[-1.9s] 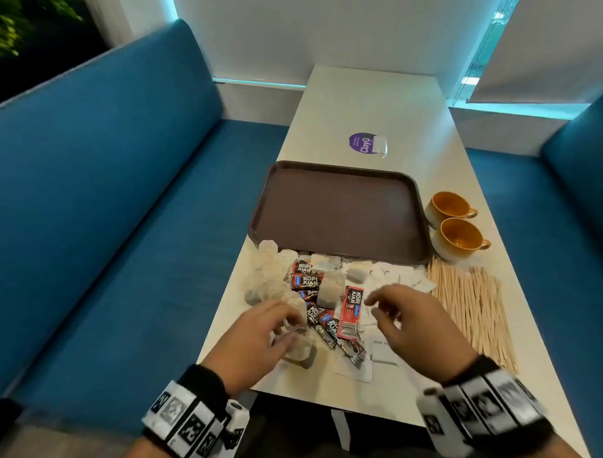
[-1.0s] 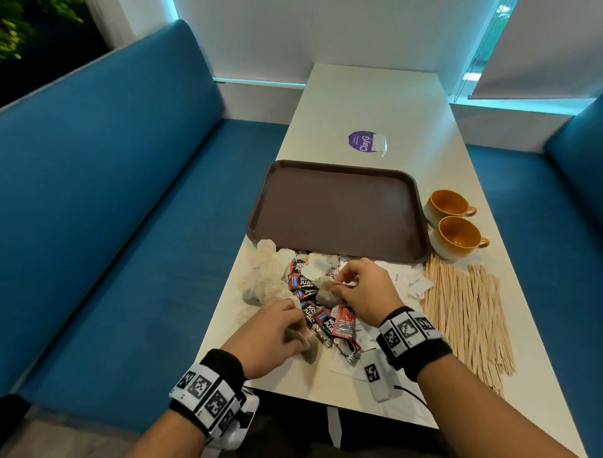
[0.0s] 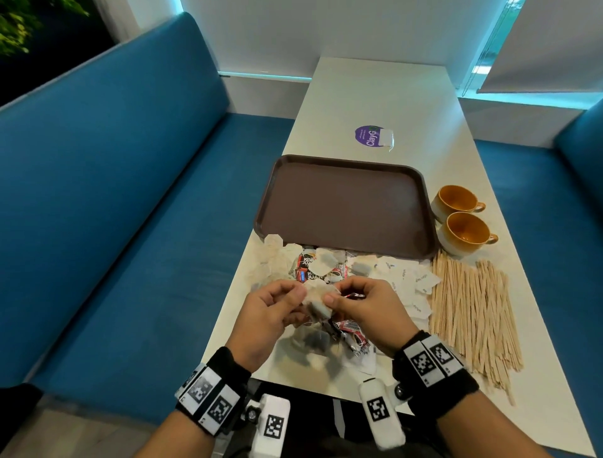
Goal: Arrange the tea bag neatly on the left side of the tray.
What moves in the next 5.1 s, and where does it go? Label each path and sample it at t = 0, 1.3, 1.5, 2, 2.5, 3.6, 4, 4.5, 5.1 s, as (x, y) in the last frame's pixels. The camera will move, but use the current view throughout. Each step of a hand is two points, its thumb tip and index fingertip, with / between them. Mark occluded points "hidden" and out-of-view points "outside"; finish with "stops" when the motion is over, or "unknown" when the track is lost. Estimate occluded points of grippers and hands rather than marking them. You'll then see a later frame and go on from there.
bunch of tea bags: (309, 303) (301, 316) (296, 313) (230, 337) (229, 318) (246, 312) (250, 319) (218, 315) (229, 306)
beige tea bag: hidden hidden hidden (304, 336) (307, 333) (305, 295) (253, 315) hidden hidden
left hand: (303, 292)/(307, 290) (299, 280)/(320, 280) (310, 324)/(325, 301) (237, 307)/(243, 319) (246, 323)/(247, 302) (257, 295)/(267, 298) (227, 285)/(277, 297) (235, 317)/(229, 294) (237, 310)/(236, 283)
right hand: (326, 300)/(330, 298) (306, 318)/(305, 287) (299, 314)/(299, 297) (309, 337)/(310, 324) (319, 330)/(307, 327) (302, 313)/(314, 304) (260, 321)/(261, 311) (272, 302)/(270, 299) (276, 320)/(270, 312)

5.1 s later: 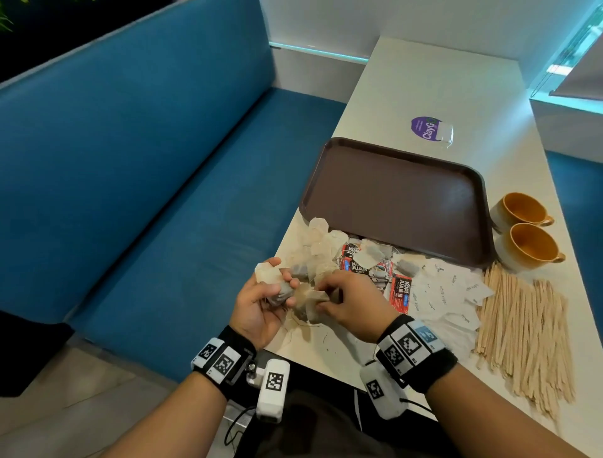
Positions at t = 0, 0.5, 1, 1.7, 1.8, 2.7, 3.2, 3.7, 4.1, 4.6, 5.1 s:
bunch of tea bags: (273, 284) (263, 286) (265, 286) (262, 288) (262, 288) (294, 310) (284, 289) (282, 288) (285, 285) (289, 289) (296, 301)
beige tea bag: (314, 305) (302, 299) (304, 303) (299, 293) (300, 293) (295, 303) hidden hidden hidden hidden hidden
beige tea bag: hidden hidden hidden hidden hidden hidden (344, 297) (333, 301) (323, 297) (332, 274) (300, 297)
left hand: (282, 289)/(280, 262) (271, 283)/(272, 266) (272, 285)/(274, 265) (267, 281)/(271, 266) (269, 284)/(272, 266) (291, 266)/(319, 290) (310, 300)/(305, 274) (308, 298)/(301, 270) (302, 285)/(301, 265) (306, 286)/(306, 268) (304, 283)/(321, 282)
right hand: (318, 305)/(313, 296) (306, 304)/(294, 274) (310, 306)/(307, 301) (303, 294)/(295, 281) (304, 296)/(299, 286) (305, 298)/(299, 294) (365, 264)/(367, 258) (333, 297)/(340, 293) (326, 278)/(324, 273) (344, 269)/(345, 264) (303, 287)/(303, 282)

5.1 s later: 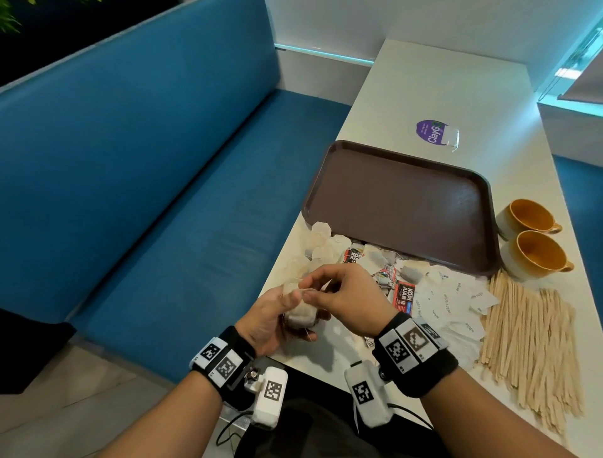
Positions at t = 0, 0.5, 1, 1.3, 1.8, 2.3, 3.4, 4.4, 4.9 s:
bunch of tea bags: (298, 308) (278, 299) (280, 292) (282, 292) (287, 299) (286, 302) (269, 295) (270, 294) (264, 296)
beige tea bag: hidden (328, 285) (321, 281) (319, 279) (308, 298) hidden hidden hidden hidden
left hand: (306, 290)/(323, 289) (298, 303)/(296, 281) (296, 288)/(298, 273) (301, 296)/(300, 271) (292, 281)/(310, 280) (304, 298)/(309, 286) (281, 282)/(283, 273) (283, 284)/(284, 274) (280, 289)/(279, 279)
right hand: (305, 294)/(305, 289) (333, 276)/(340, 264) (323, 278)/(331, 274) (327, 271)/(327, 269) (316, 292)/(314, 278) (298, 273)/(302, 267) (312, 268)/(314, 258) (312, 259)/(322, 253) (294, 280)/(288, 261)

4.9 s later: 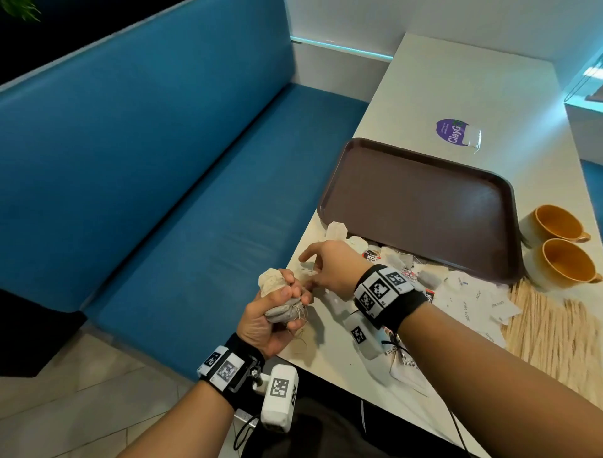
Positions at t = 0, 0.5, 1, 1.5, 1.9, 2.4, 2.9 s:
bunch of tea bags: (280, 297) (281, 295) (304, 301) (332, 307) (336, 313) (332, 305) (335, 312)
beige tea bag: (305, 276) (307, 278) (356, 252) (360, 289) (348, 304) hidden hidden
left hand: (297, 290)/(295, 280) (300, 288)/(297, 278) (323, 302)/(321, 279) (341, 280)/(358, 289) (354, 306)/(363, 300) (349, 310)/(352, 292) (356, 305)/(364, 305)
right hand: (309, 281)/(302, 261) (312, 277)/(310, 275) (371, 258)/(375, 258) (375, 289)/(374, 283) (350, 288)/(345, 287) (380, 274)/(375, 268) (363, 296)/(356, 272)

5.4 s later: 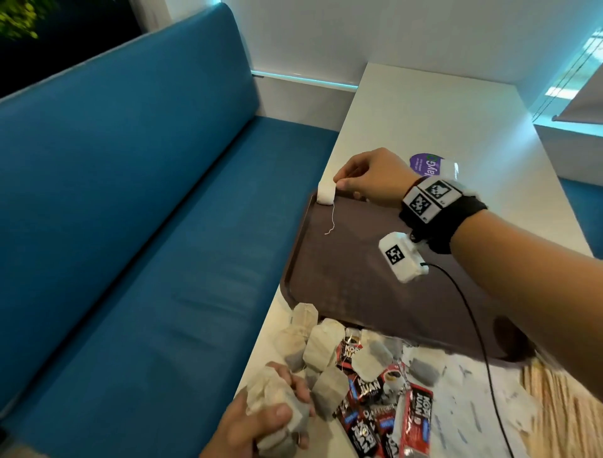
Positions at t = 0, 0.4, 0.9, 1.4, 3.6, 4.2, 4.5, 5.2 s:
bunch of tea bags: hidden (273, 419) (280, 419) (274, 422) (279, 398) (274, 413) (283, 423) (281, 428)
white tea bag with string: hidden hidden (308, 408) (305, 406) (321, 200) stops

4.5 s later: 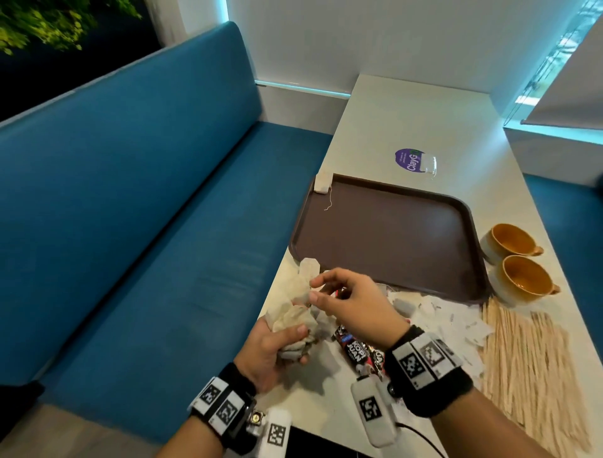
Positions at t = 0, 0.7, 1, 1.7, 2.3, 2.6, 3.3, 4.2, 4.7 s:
bunch of tea bags: (296, 330) (295, 332) (294, 333) (297, 324) (295, 317) (296, 322) (296, 318) (298, 327) (298, 326)
white tea bag with string: hidden (319, 322) (320, 316) (328, 274) (318, 191) stops
white tea bag with string: hidden hidden hidden hidden hidden hidden hidden (330, 315) (341, 230)
left hand: (310, 329)/(312, 308) (318, 331)/(320, 311) (318, 333)/(318, 311) (299, 306)/(318, 310) (305, 319)/(315, 307) (303, 313)/(311, 303) (308, 321)/(315, 303) (313, 332)/(310, 311) (310, 318)/(314, 316)
right hand: (308, 295)/(312, 287) (328, 316)/(332, 316) (330, 308)/(334, 308) (335, 280)/(332, 270) (324, 194)/(320, 188) (322, 192)/(320, 188) (322, 204)/(321, 199) (337, 310)/(338, 312) (347, 220)/(347, 221)

